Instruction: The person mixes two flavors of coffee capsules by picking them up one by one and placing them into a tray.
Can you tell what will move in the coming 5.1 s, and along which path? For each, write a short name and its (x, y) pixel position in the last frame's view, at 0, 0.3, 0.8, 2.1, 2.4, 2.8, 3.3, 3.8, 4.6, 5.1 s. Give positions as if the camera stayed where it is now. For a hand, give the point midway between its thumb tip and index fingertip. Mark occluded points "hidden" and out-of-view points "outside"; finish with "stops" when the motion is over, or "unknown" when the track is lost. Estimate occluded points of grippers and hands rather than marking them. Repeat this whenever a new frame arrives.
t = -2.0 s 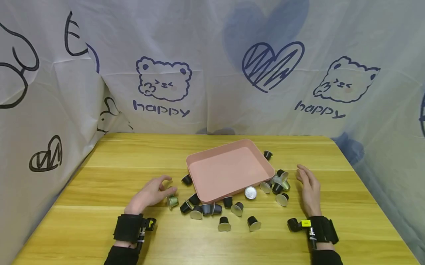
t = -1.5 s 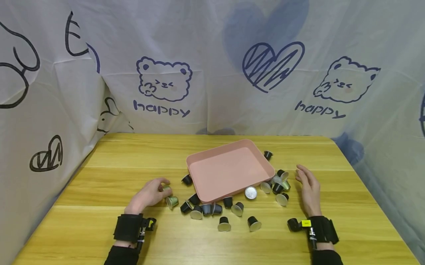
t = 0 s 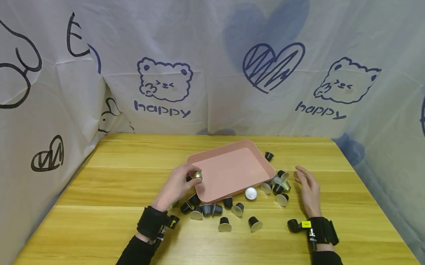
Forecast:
green coffee capsule: (197, 175) (204, 179) (208, 189) stops
left hand: (202, 175) (205, 177) (208, 185) (177, 168) unknown
right hand: (292, 167) (292, 167) (293, 167) (289, 168) (284, 170) (280, 171) (278, 174) (283, 172) (277, 175) (278, 174)

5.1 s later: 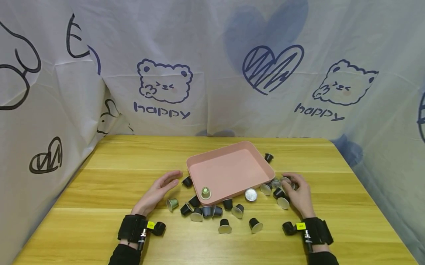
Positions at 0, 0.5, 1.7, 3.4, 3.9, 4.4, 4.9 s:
black coffee capsule: (288, 181) (297, 178) (305, 181) (256, 174) stops
right hand: (278, 175) (288, 171) (298, 169) (284, 164) (287, 169) stops

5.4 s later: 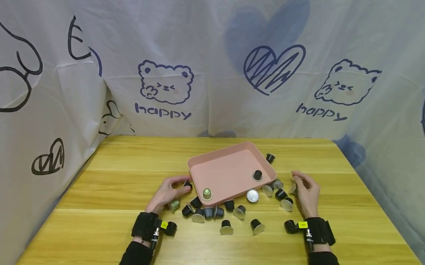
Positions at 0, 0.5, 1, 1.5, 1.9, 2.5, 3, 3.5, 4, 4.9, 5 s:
black coffee capsule: (188, 185) (182, 183) (180, 184) (177, 183) (174, 182) (176, 174) (189, 166) (199, 168) (201, 174) stops
left hand: (191, 180) (185, 174) (182, 174) (182, 175) (179, 172) (180, 166) (194, 164) (201, 167) (180, 167) (182, 190) (182, 192)

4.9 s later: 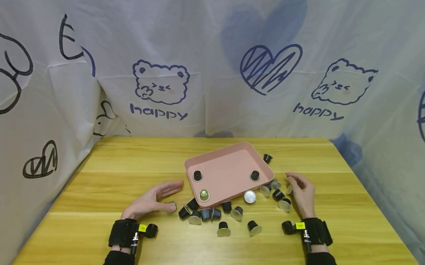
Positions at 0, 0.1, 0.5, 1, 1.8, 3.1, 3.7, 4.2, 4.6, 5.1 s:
green coffee capsule: (171, 206) (171, 206) (170, 204) (169, 196) (167, 189) (163, 189) (162, 191) (181, 182) (196, 176) (201, 183)
left hand: (178, 191) (178, 193) (178, 197) (178, 192) (173, 181) (168, 176) (170, 181) (179, 168) (200, 175) (202, 182)

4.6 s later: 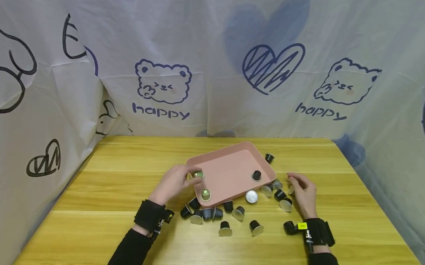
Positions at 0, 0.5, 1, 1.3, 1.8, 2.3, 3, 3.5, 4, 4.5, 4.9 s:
green coffee capsule: (198, 175) (203, 183) stops
left hand: (202, 175) (203, 182) (185, 168) (172, 172) (173, 173) stops
right hand: (284, 172) (283, 172) (283, 172) (282, 173) (280, 173) (282, 177) (279, 181) (280, 182) (281, 176) (284, 174) (285, 173)

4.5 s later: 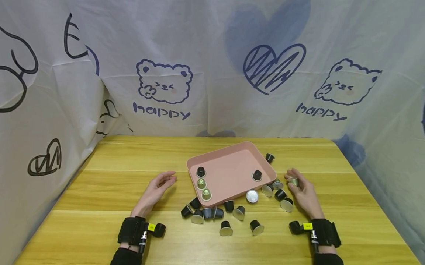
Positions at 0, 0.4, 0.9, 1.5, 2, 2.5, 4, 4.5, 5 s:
green coffee capsule: (294, 182) (293, 181) (292, 177) (283, 157) (268, 145) (254, 148) (246, 155) stops
right hand: (285, 174) (286, 173) (284, 172) (276, 154) (262, 146) (249, 148) (257, 146) (268, 153) (267, 156)

